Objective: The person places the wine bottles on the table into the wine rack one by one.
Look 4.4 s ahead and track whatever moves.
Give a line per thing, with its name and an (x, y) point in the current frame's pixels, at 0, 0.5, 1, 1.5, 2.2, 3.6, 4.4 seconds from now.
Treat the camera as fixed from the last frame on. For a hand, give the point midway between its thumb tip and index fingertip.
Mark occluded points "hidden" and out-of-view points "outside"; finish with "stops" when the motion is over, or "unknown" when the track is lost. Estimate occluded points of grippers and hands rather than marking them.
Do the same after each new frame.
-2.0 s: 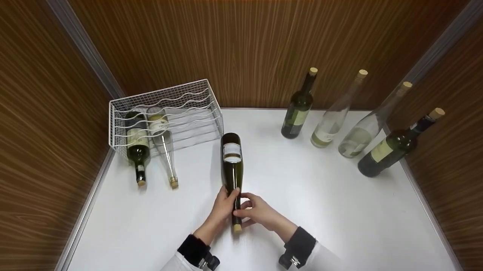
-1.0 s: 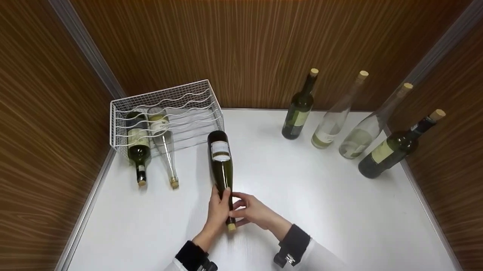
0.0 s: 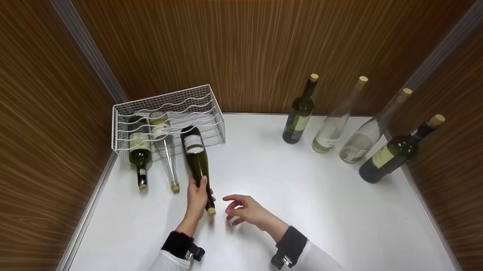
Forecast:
dark tapered wine bottle with white label: (197, 159) (187, 148) (184, 139) (186, 138) stops
left hand: (209, 174) (201, 164) (195, 154) (195, 150) (193, 153) stops
right hand: (228, 204) (232, 200) (233, 199) (230, 197) (231, 197) (245, 187) (257, 183)

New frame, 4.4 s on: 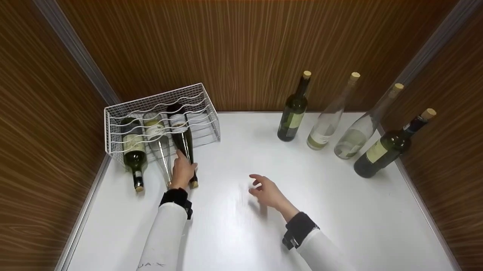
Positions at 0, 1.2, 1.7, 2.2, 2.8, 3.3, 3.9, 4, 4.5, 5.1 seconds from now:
green wine bottle with cream and grey label: (294, 112) (294, 112) (294, 112) (294, 112) (294, 112) (293, 113) (293, 113) (293, 112) (295, 116) (291, 128)
left hand: (192, 154) (202, 152) (229, 158) (245, 156) (254, 155) (252, 157) (250, 159) (250, 159) (250, 159) (254, 160)
right hand: (254, 181) (265, 175) (277, 159) (295, 138) (309, 100) (307, 87) (305, 86) (305, 86) (305, 92) (292, 118)

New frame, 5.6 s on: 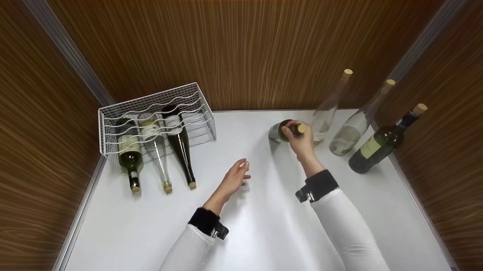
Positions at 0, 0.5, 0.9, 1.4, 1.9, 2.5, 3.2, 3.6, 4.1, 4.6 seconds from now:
green wine bottle with cream and grey label: (285, 132) (268, 137) (250, 151) (242, 159) (238, 163) (229, 161) (224, 158) (219, 158) (211, 157) (207, 154)
left hand: (251, 159) (248, 154) (245, 148) (240, 149) (241, 154) (231, 153) (225, 159) (223, 165) (221, 164) (217, 161)
right hand: (288, 126) (273, 142) (257, 163) (249, 178) (247, 186) (253, 176) (241, 181) (236, 181) (223, 183) (222, 188)

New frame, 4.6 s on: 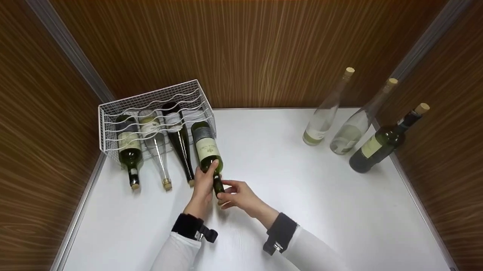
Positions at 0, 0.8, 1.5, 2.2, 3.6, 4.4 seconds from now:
green wine bottle with cream and grey label: (208, 152) (205, 143) (198, 134) (198, 127) stops
left hand: (217, 159) (216, 157) (204, 144) (203, 139) (207, 141) (215, 143)
right hand: (222, 186) (219, 177) (229, 181) (236, 170) stops

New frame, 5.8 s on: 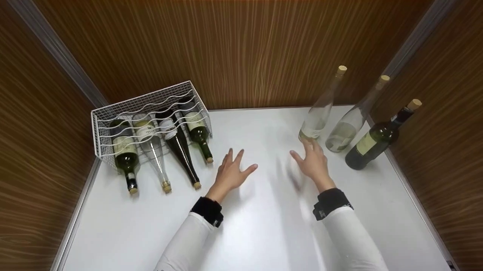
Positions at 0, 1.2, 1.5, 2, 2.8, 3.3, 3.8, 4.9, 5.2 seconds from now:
clear wine bottle with white and olive label: (318, 114) (318, 114) (316, 115) (308, 121) (283, 134) (267, 139) (252, 145) (252, 156) (253, 157)
right hand: (301, 142) (337, 95) (330, 97) (319, 102) (284, 117) (265, 132) (254, 145) (245, 167) (244, 171)

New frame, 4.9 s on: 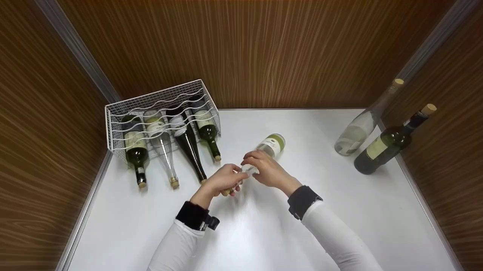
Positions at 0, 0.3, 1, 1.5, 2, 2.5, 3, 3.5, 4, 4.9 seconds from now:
clear wine bottle with white and olive label: (260, 157) (261, 158) (261, 158) (258, 150) (244, 141) (208, 129) (165, 127) (136, 130) (122, 128) (122, 129)
left hand: (250, 172) (250, 177) (250, 180) (249, 176) (235, 170) (206, 160) (172, 157) (146, 156) (132, 150) (130, 152)
right hand: (252, 168) (252, 171) (253, 175) (251, 170) (244, 167) (241, 167) (235, 171) (219, 173) (207, 170) (208, 172)

